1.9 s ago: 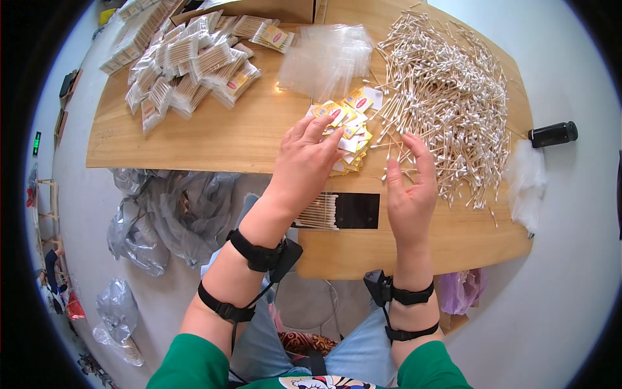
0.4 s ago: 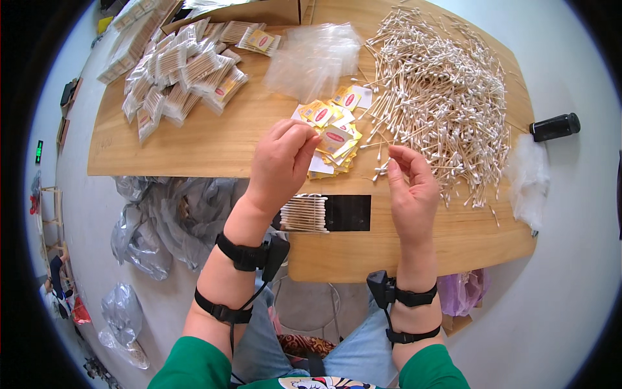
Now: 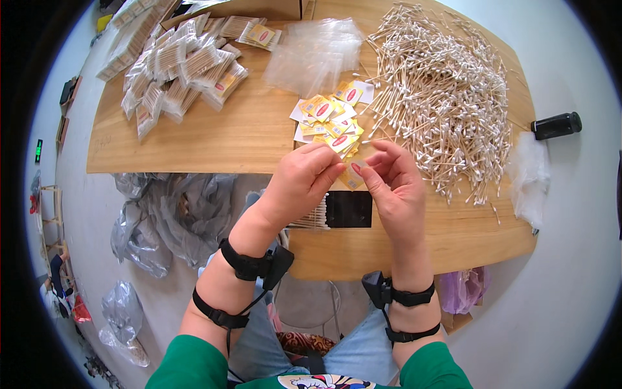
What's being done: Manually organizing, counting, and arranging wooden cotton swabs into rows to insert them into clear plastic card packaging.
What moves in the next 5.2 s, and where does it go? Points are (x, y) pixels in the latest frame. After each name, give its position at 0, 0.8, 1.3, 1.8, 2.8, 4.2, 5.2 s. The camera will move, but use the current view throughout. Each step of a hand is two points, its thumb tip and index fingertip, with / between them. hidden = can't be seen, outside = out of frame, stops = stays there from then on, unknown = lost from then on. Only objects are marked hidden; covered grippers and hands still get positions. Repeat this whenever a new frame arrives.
yellow label card: (351, 174) (335, 199) (318, 211) (316, 209) (306, 208) (311, 206) (311, 206)
row of wooden cotton swabs: (311, 216) (313, 211) (309, 210) (310, 210) (297, 208) (302, 209) (317, 208)
left hand: (339, 165)/(332, 166) (313, 175)/(307, 215) (316, 171)/(307, 215) (316, 165)/(303, 214) (275, 211)/(275, 199) (276, 175)/(282, 197) (252, 172)/(255, 174)
right hand: (362, 169)/(367, 149) (345, 201)/(342, 197) (332, 214)/(330, 209) (323, 205)/(329, 193) (319, 204)/(325, 195) unknown

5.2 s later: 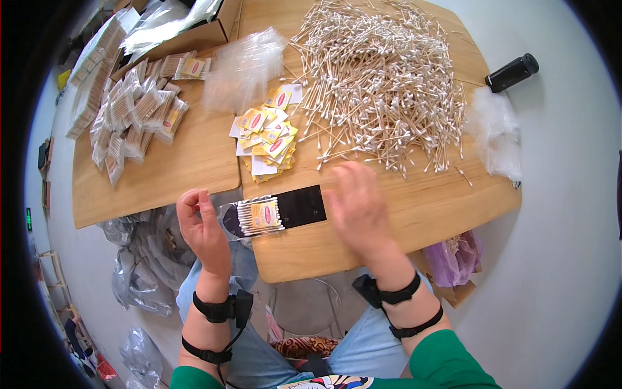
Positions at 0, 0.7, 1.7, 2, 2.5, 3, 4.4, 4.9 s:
row of wooden cotton swabs: hidden hidden (345, 195) (343, 197) (344, 195) (340, 198) (350, 212) (350, 212)
left hand: (207, 194)/(211, 196) (329, 173)/(328, 166) (333, 193)/(329, 190) (332, 193)/(328, 188) (325, 204)/(318, 195) (322, 192)/(315, 187) (340, 193)/(340, 180) (337, 193)/(336, 186)
right hand: (324, 198)/(332, 170) (359, 190)/(359, 183) (362, 174)/(368, 172) (364, 170)/(369, 168) (366, 179)/(368, 174) (361, 191)/(361, 189) (364, 189)/(365, 182) (369, 189)/(372, 185)

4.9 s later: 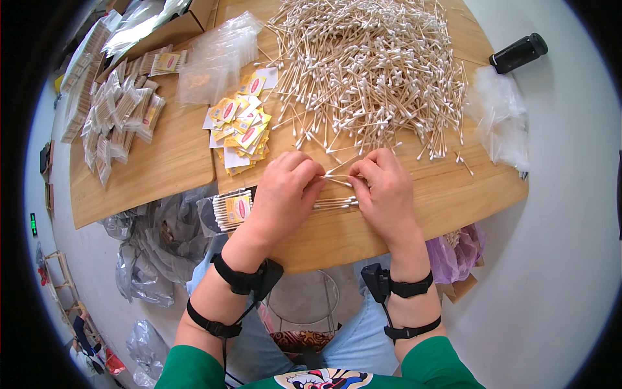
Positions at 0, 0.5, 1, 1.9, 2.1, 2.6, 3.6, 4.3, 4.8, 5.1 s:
left hand: (321, 183)/(318, 175) (317, 189)/(311, 183) (321, 197)/(314, 193) (319, 172)/(318, 163) (321, 175)/(317, 170) (336, 182)/(328, 179) (320, 188)/(317, 183) (318, 188)/(315, 183) (288, 155)/(285, 146) (292, 155)/(293, 148)
right hand: (356, 178)/(359, 174) (344, 183)/(347, 181) (375, 169)/(375, 162) (378, 178)/(377, 171) (373, 177)/(378, 174) (372, 166)/(378, 163) (388, 180)/(393, 175) (398, 168)/(406, 158) (362, 175)/(366, 173) (362, 181)/(364, 175)

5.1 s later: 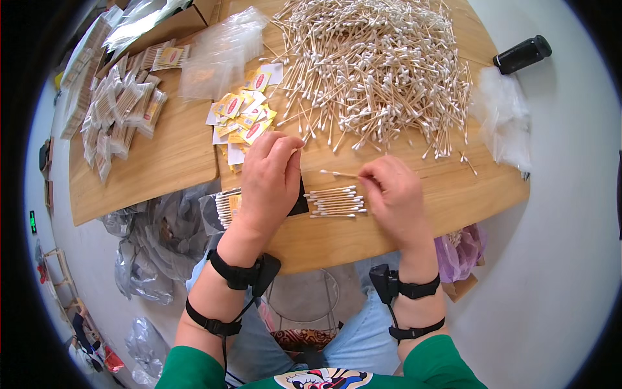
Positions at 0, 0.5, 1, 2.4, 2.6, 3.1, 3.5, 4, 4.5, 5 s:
left hand: (296, 152)/(297, 145) (321, 179)/(327, 169) (307, 156)/(309, 142) unknown
right hand: (366, 179)/(368, 174) (368, 179)/(367, 175) (364, 172)/(360, 168) (359, 203)/(356, 215) (357, 204)/(363, 217) (359, 201)/(361, 212) (361, 196)/(361, 206) (363, 189)/(360, 197) (359, 192)/(363, 168) (336, 223)/(347, 177)

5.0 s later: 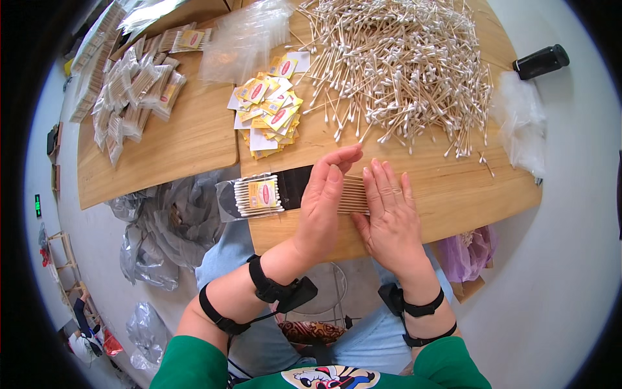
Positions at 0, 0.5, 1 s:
row of wooden cotton swabs: (352, 194) (337, 188) hidden
left hand: (332, 167)/(354, 148) (253, 162)/(256, 155) (250, 180)/(241, 186)
right hand: (355, 215)/(369, 170) (345, 206)/(352, 163) unknown

